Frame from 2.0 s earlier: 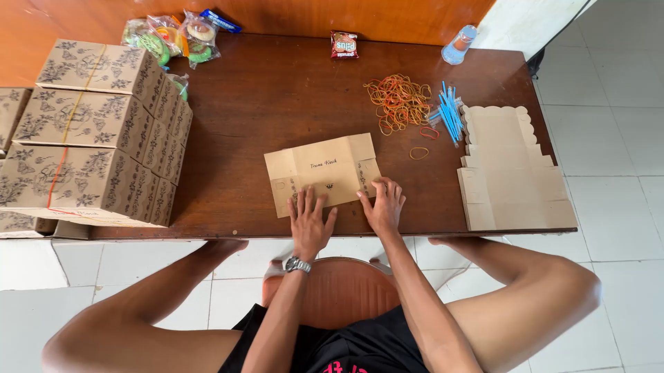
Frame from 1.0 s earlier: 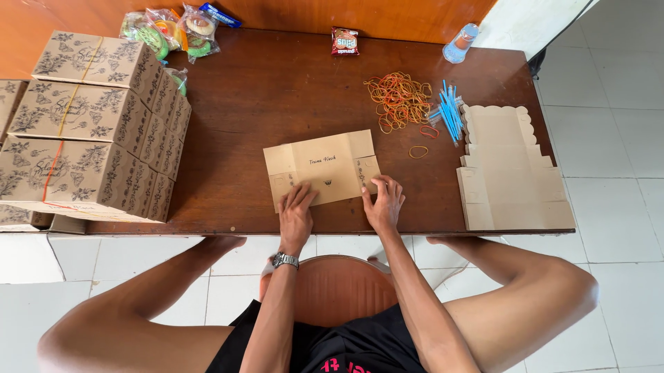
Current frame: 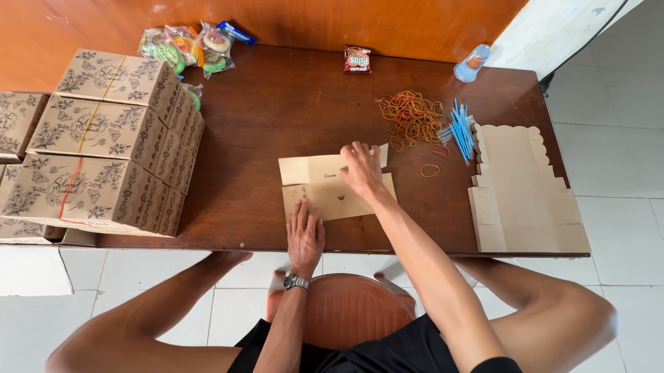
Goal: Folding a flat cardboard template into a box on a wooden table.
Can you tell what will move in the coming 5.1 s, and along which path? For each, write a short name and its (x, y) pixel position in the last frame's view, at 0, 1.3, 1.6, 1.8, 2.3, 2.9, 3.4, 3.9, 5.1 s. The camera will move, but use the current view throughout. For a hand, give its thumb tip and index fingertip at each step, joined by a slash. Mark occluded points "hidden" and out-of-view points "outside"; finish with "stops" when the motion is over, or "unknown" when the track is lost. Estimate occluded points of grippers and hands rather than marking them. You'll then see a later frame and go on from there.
brown cardboard box template: (336, 188) (338, 178) (330, 174) (324, 174) (324, 178) (334, 182) stops
left hand: (318, 221)/(320, 210) (310, 224)/(304, 211) (332, 230)/(335, 223) (327, 223)/(321, 224) (310, 224)/(293, 209) (298, 224)/(299, 208) (267, 234)/(276, 211) (259, 224)/(275, 212) (272, 213)/(272, 214)
right hand: (343, 170)/(345, 155) (346, 236)/(339, 230) (340, 240)/(333, 234) (348, 229)/(348, 221) (334, 240)/(330, 237) (384, 212)/(394, 199) (388, 223)/(398, 199) stops

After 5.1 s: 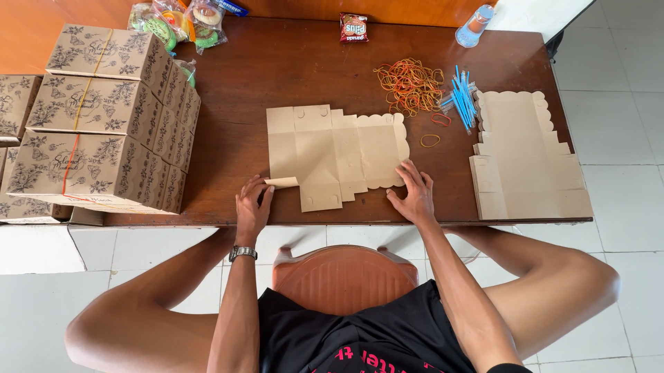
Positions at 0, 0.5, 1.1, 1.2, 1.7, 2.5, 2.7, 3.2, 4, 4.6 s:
left hand: (273, 186)/(273, 187) (276, 185)/(269, 180) (277, 190)/(285, 187) (281, 192)/(287, 187) (286, 196)/(296, 189) (282, 198)/(284, 188) (273, 198)/(275, 189) (270, 197)/(271, 189) (282, 199)/(287, 187) (290, 202)/(294, 195)

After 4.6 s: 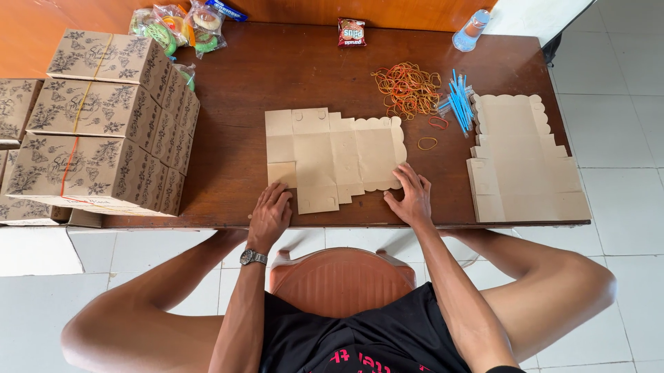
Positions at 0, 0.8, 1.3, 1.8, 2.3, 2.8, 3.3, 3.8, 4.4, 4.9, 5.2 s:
left hand: (287, 205)/(291, 198) (299, 202)/(298, 191) (308, 197)/(306, 182) (329, 199)/(328, 181) (338, 203)/(335, 184) (341, 199)/(334, 183) (334, 198)/(330, 185) (318, 192)/(315, 185) (304, 192)/(301, 186) (304, 191)/(299, 186) (314, 194)/(303, 185)

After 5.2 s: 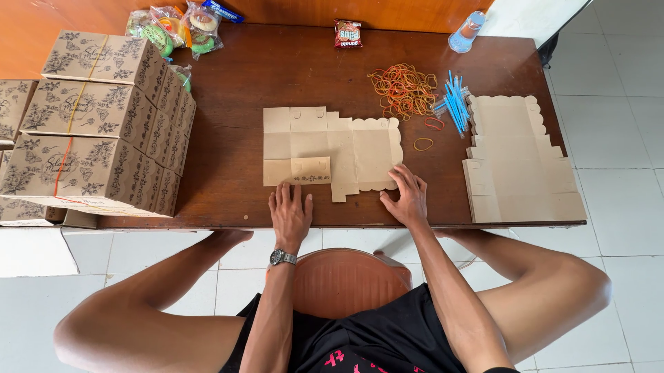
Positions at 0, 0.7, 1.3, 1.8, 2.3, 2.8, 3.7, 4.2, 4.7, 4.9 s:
left hand: (309, 195)/(299, 186) (327, 199)/(317, 184) (328, 199)/(316, 185) (308, 195)/(299, 186) (304, 194)/(295, 186) (286, 192)/(278, 186) (335, 199)/(329, 184) (291, 191)/(287, 184) (313, 198)/(311, 187) (323, 206)/(320, 191)

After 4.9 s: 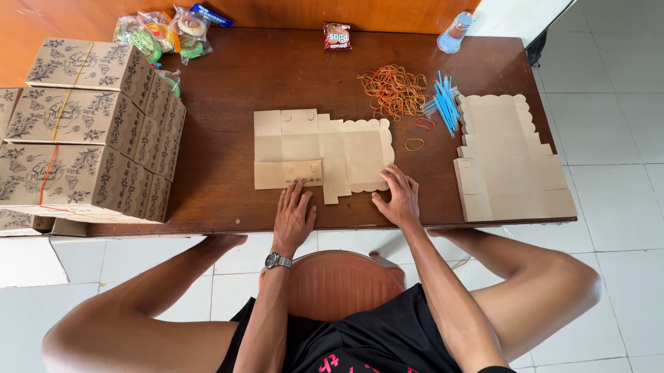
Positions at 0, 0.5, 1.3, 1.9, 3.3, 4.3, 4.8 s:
left hand: (314, 208)/(311, 194) (316, 211)/(323, 198) (336, 206)/(329, 186) (346, 186)/(327, 181) (329, 185)/(325, 180) (331, 186)/(324, 179) (345, 185)/(326, 178)

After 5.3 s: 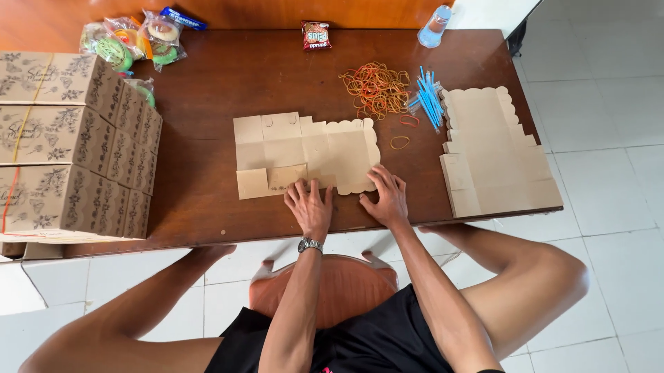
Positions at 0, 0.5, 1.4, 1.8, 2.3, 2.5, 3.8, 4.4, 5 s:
left hand: (330, 187)/(317, 186) (326, 187)/(316, 185) (326, 189)/(317, 185) (326, 190)/(316, 187) (330, 198)/(333, 190) (331, 199)/(334, 189) (327, 200)/(331, 201) (333, 203)/(339, 179) (336, 206)/(345, 183)
right hand: (361, 195)/(367, 176) (361, 196)/(366, 175) (362, 196)/(368, 177) (361, 195)/(367, 177) (360, 188)/(369, 177) (359, 181)/(369, 176) (364, 181)/(369, 178) stops

